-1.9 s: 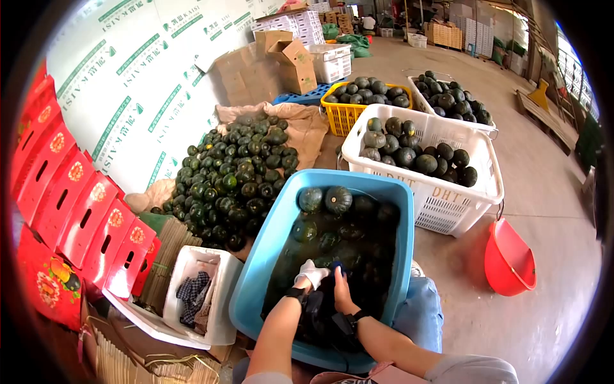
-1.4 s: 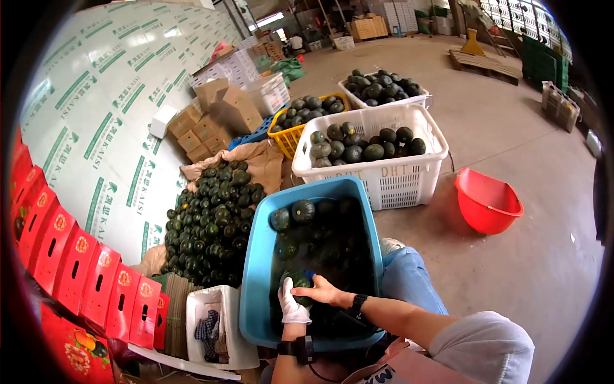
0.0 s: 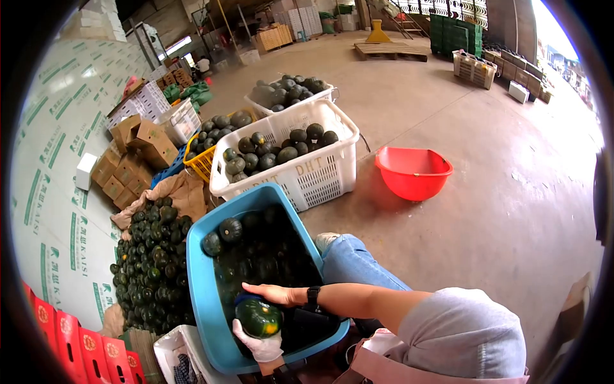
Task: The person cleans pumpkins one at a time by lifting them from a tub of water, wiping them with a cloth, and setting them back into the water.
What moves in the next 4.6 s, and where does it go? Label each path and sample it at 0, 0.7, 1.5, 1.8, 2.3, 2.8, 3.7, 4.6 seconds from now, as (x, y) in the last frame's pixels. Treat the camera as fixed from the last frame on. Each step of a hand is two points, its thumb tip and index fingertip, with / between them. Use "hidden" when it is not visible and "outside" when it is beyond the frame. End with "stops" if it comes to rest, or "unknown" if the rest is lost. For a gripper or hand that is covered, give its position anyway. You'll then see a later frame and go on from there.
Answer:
blue cloth: (245, 299) (258, 286) (244, 298) (258, 289) (253, 283) (247, 308) hidden hidden
dark green pumpkin with a yellow patch: (259, 318) (247, 315) (251, 313) (253, 311) (244, 308) (245, 321) (249, 318) hidden
left hand: (239, 318)/(251, 301) (248, 312)/(238, 302) (262, 315)/(239, 305) (267, 311)/(239, 303) (224, 319)/(232, 305) (225, 313)/(237, 304) (253, 316)/(236, 312) (261, 282)/(261, 275)
right hand: (242, 281)/(241, 303) (253, 287)/(255, 295) (245, 299)/(244, 302) (259, 273)/(254, 295) (251, 299)/(245, 284) (259, 341)/(249, 320) (261, 300)/(264, 309) (255, 272)/(255, 280)

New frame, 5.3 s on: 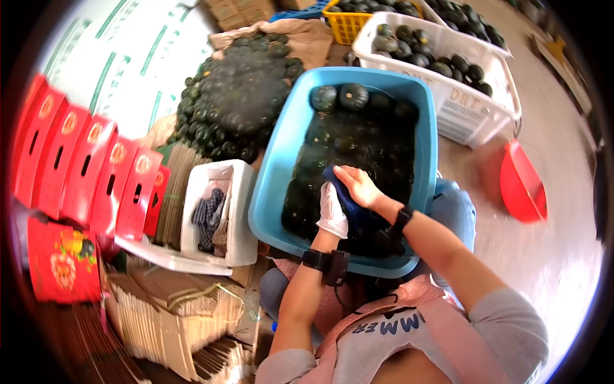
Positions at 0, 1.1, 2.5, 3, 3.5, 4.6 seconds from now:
blue cloth: (341, 190) hidden (357, 193) (362, 200) hidden (353, 148)
dark green pumpkin: (338, 197) (344, 181) (341, 189) (334, 191) (194, 65) hidden
left hand: (330, 176)/(340, 171) (319, 175)/(323, 162) (323, 173)/(323, 170) (312, 175)/(331, 174) (318, 164)/(306, 153) (331, 142)/(338, 146)
right hand: (337, 169)/(332, 172) (363, 154)/(348, 157) (355, 155)/(352, 161) (360, 183)/(357, 184) (348, 190)/(351, 191) (334, 160)/(345, 149)

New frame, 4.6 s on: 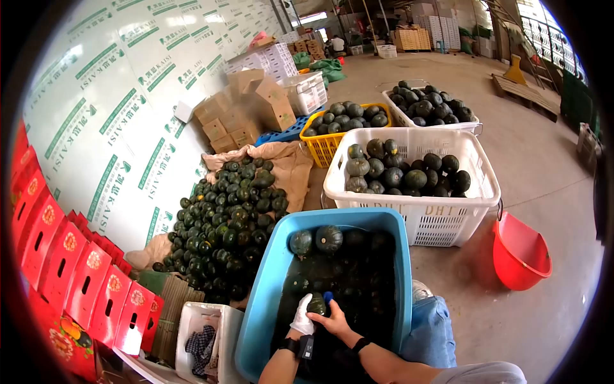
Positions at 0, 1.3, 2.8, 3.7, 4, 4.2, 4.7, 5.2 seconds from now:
blue cloth: (328, 297) (309, 326) (318, 339) (294, 343) (317, 356) (317, 355) (327, 372) (310, 327)
dark green pumpkin: (316, 305) (291, 332) (292, 344) (295, 352) (298, 354) (292, 348) (307, 345) (297, 353)
left hand: (307, 293)/(314, 295) (287, 327)/(280, 321) (259, 340)/(275, 325) (279, 332)/(294, 333) (270, 341)/(287, 336) (264, 342)/(281, 333) (286, 353)/(281, 338) (267, 343)/(286, 331)
right hand: (309, 312)/(321, 298) (305, 333)/(306, 318) (319, 317)/(303, 315) (293, 361)/(291, 347) (302, 322)/(291, 328) (310, 325)/(294, 321) (325, 321)/(305, 327) (318, 336)/(314, 324)

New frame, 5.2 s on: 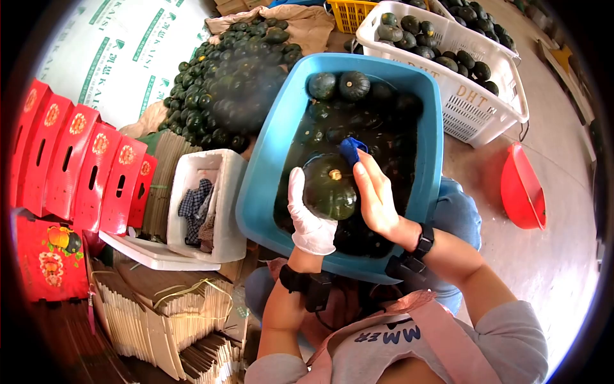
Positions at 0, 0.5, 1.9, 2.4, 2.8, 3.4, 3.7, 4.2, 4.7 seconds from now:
blue cloth: (351, 151) (360, 182) (345, 162) (351, 208) (342, 165) (334, 156) (341, 180) (363, 198) (359, 216)
dark green pumpkin: (329, 187) (274, 164) hidden hidden hidden hidden hidden hidden hidden
dark green pumpkin: hidden hidden (336, 173) (328, 166) (321, 170) (312, 176) (331, 191) (333, 172) (339, 188)
left hand: (292, 170)/(318, 156) (220, 154)/(248, 146) (357, 178)/(331, 149) (303, 162)/(315, 152) (329, 164)/(325, 155) (295, 162)/(315, 155) (324, 169)/(320, 158) (312, 165)/(321, 150) (348, 193)/(326, 169)
right hand: (361, 163)/(354, 149) (358, 174)/(366, 153) (340, 170)/(342, 153) (354, 149)/(343, 155) (328, 183)/(337, 159) (324, 189)/(320, 167) (332, 155)/(323, 159) (355, 142)/(332, 151) (368, 155)/(332, 168)

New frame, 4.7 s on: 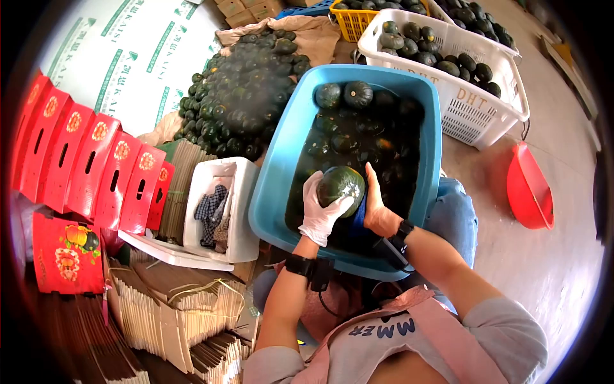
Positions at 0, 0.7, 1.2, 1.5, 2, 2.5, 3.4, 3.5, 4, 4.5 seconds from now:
blue cloth: (360, 216) (362, 205) (365, 181) (367, 167) (337, 193) (353, 185) (347, 165) (356, 167) (351, 169) (330, 186)
dark green pumpkin: (341, 190) (244, 91) hidden hidden hidden hidden hidden hidden hidden hidden
dark green pumpkin: hidden hidden hidden (348, 168) (345, 183) (341, 203) (332, 182) (336, 177) (336, 189) (320, 193)
left hand: (349, 194)/(329, 173) (249, 101)/(265, 93) (360, 147)/(350, 134) (346, 162)/(352, 155) (322, 178)/(339, 179) (316, 184)/(334, 180) (330, 171)/(321, 168) (340, 171)/(330, 162) (316, 173)/(324, 169) (309, 176)/(331, 170)
right hand: (367, 159)/(335, 172) (379, 176)/(387, 182) (373, 180)/(368, 187) (364, 156)/(359, 167) (338, 214)/(338, 197) (347, 171)/(334, 175) (347, 174)/(341, 168) (348, 175)/(347, 170) (360, 166)/(347, 167) (333, 217)/(324, 203)

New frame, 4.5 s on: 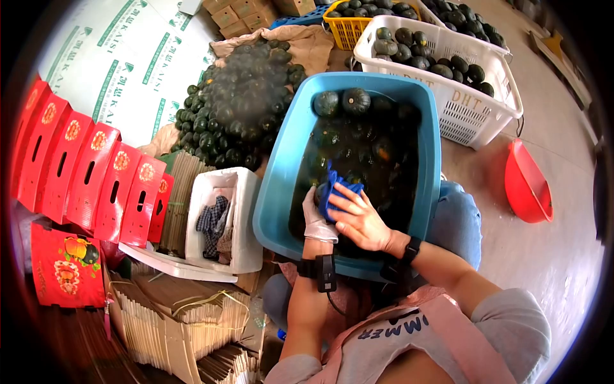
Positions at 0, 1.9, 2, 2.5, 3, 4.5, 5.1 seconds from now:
blue cloth: (336, 192) (372, 194) (374, 181) (357, 183) (331, 186) (356, 218) (369, 210)
dark green pumpkin: (325, 200) (203, 63) (200, 67) hidden hidden hidden hidden
dark green pumpkin: hidden hidden hidden hidden hidden (345, 187) (360, 186)
left hand: (313, 183)/(335, 177) (311, 137)/(307, 139) (327, 169)/(327, 173) (347, 172)/(331, 178) (313, 179)/(327, 183) (350, 186)/(336, 171) (377, 201)/(343, 178)
right hand: (340, 222)/(331, 209) (376, 180)/(390, 163) (369, 189)/(380, 168) (363, 170)/(369, 169) (335, 210)/(329, 197) (363, 168)/(339, 180) (377, 162)/(358, 166)

